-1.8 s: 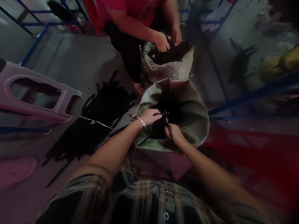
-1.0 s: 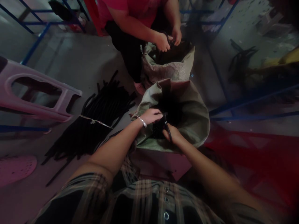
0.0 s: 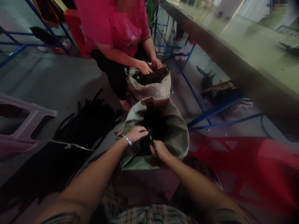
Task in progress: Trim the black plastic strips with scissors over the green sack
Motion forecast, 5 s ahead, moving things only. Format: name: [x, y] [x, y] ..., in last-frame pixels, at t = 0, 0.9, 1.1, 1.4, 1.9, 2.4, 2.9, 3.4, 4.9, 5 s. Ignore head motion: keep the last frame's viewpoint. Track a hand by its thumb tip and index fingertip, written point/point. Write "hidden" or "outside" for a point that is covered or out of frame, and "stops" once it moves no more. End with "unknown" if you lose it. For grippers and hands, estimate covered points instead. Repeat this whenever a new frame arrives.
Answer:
left hand: [149, 133]/[148, 135] [148, 134]/[149, 131] [148, 134]/[148, 130] [147, 133]/[147, 129] [146, 131]/[145, 129] [144, 129]/[144, 129] [146, 131]/[146, 131] [148, 134]/[147, 135] stops

